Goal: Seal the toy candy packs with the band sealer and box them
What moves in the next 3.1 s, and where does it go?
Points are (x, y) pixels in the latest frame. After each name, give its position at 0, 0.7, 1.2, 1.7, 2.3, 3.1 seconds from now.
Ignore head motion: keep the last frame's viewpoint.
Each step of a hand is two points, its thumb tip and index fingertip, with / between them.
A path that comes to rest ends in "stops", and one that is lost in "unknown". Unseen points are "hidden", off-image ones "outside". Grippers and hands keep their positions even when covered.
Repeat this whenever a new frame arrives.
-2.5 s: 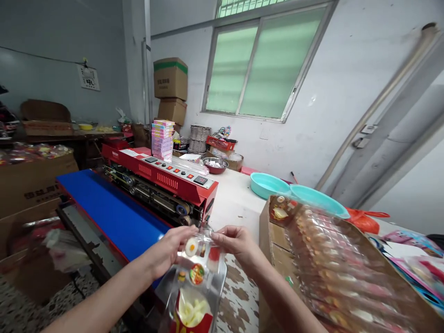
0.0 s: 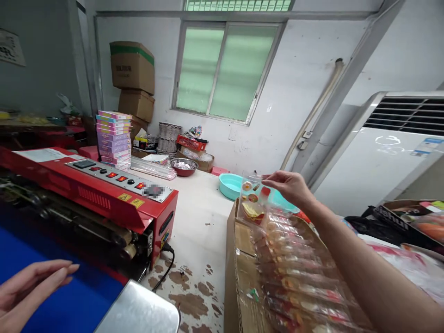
clear toy fries candy pack: (254, 201) outside outside outside outside hidden
shallow open cardboard box: (284, 277) (284, 277) (284, 277) (284, 277) (284, 277) (302, 331)
right hand: (261, 182)/(265, 185) (144, 287)/(158, 276) (138, 281)/(152, 271) (133, 251)/(147, 251) outside outside

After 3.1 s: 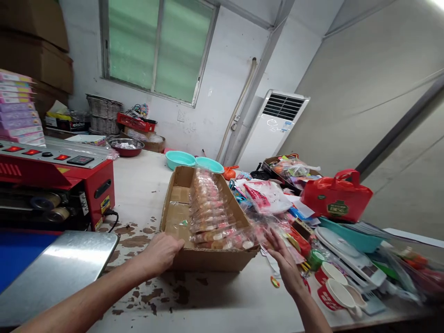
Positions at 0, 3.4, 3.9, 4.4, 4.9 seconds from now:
stack of clear candy packs: (210, 211) hidden hidden (201, 199) (187, 198)

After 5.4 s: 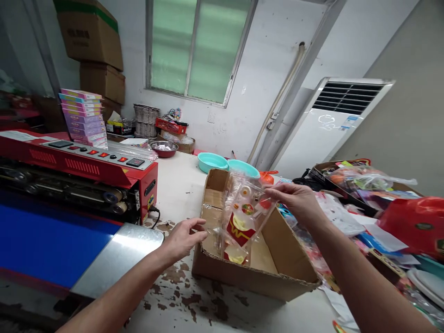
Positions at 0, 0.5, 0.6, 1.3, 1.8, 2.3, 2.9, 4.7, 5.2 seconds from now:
clear toy fries candy pack: (245, 217) (179, 243) (151, 258) (102, 272) (97, 269) (97, 274) (91, 303) outside hidden
clear toy fries candy pack: (236, 252) (236, 252) (236, 252) (236, 252) (236, 252) (236, 252) (236, 252) (236, 252) (238, 240)
left hand: (207, 232)/(206, 222) (179, 235)/(188, 213) (158, 250)/(173, 226) (103, 266)/(119, 250) (95, 262)/(109, 248) (109, 255)/(99, 224) (125, 220)/(123, 223) (81, 218)/(77, 212) (112, 236)/(112, 232)
right hand: (266, 189)/(267, 191) (228, 194)/(227, 198) (204, 204)/(204, 210) (137, 222)/(138, 223) (149, 220)/(154, 227) (147, 225)/(150, 233) (136, 228)/(143, 229) (240, 208)/(249, 194) (247, 220)/(255, 221)

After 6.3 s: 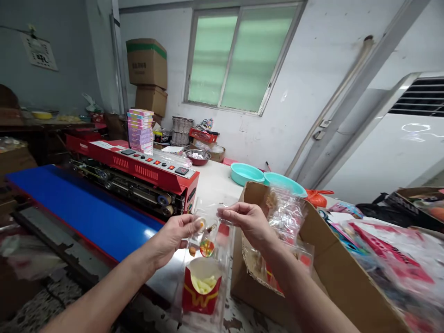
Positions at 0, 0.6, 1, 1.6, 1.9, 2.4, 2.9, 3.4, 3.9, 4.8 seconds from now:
clear toy fries candy pack: (205, 264) (174, 276) (168, 273) (155, 271) (151, 251) (130, 233) (104, 217) (69, 197) (20, 169) hidden
clear toy fries candy pack: (286, 266) (286, 266) (286, 266) (286, 266) (286, 266) (286, 266) (290, 268) (312, 249) (209, 257) (169, 273)
left hand: (205, 224)/(206, 226) (187, 234)/(180, 222) (187, 229)/(176, 212) (177, 213)/(173, 217) (171, 216)/(164, 217) (145, 202)/(137, 199) (164, 218)/(162, 214) (188, 236)/(185, 236) (211, 258)/(215, 240) (182, 216)/(183, 221)
right hand: (223, 212)/(224, 213) (197, 218)/(200, 220) (193, 219)/(196, 221) (185, 222)/(192, 216) (185, 214)/(192, 211) (198, 209)/(203, 205) (303, 254)/(304, 238) (342, 235)/(344, 238) (243, 221)/(254, 230) (196, 226)/(200, 229)

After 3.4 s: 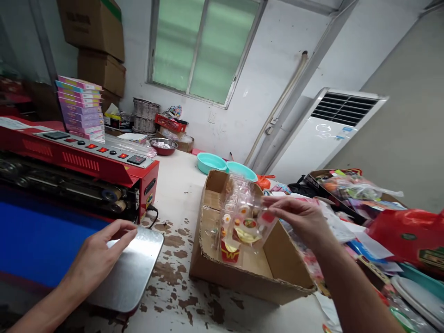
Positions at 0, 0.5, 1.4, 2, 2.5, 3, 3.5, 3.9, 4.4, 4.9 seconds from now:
clear toy fries candy pack: (250, 225) (151, 252) (104, 280) (93, 272) (80, 248) (21, 195) hidden hidden hidden hidden
clear toy fries candy pack: (230, 242) (230, 242) (230, 242) (230, 242) (230, 242) (230, 242) (233, 242) (237, 207) (128, 263) (83, 284)
left hand: (137, 232)/(135, 232) (156, 252)/(165, 231) (127, 212)/(131, 217) (120, 208)/(116, 215) (98, 206)/(91, 208) unknown
right hand: (270, 209)/(272, 212) (192, 208)/(203, 216) (143, 220)/(151, 223) (136, 214)/(146, 212) (135, 199)/(144, 203) (235, 221)/(252, 210) (235, 237)/(242, 235) (247, 206)/(250, 201) (174, 209)/(179, 197) (134, 219)/(142, 225)

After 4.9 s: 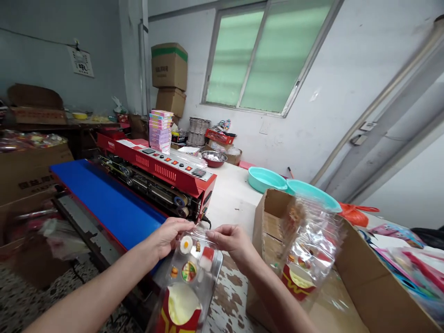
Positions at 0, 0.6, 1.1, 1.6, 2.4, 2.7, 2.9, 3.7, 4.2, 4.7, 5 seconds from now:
clear toy fries candy pack: (186, 285) (173, 256) hidden hidden (90, 168) (90, 168) hidden hidden hidden hidden hidden
clear toy fries candy pack: (307, 268) (307, 268) (307, 268) (306, 269) (224, 268) (197, 289) (196, 287) (194, 286) (190, 284) (189, 276) (188, 276)
left hand: (199, 223)/(196, 227) (187, 219)/(182, 219) unknown
right hand: (207, 231)/(209, 237) (202, 219)/(208, 215) (218, 220)/(223, 217) (327, 258)/(329, 246) (272, 226)/(263, 234) (232, 249)/(227, 241) (223, 251)/(222, 241) (218, 247)/(219, 244) (220, 246)/(216, 244) (224, 241)/(223, 240) (220, 244)/(225, 247)

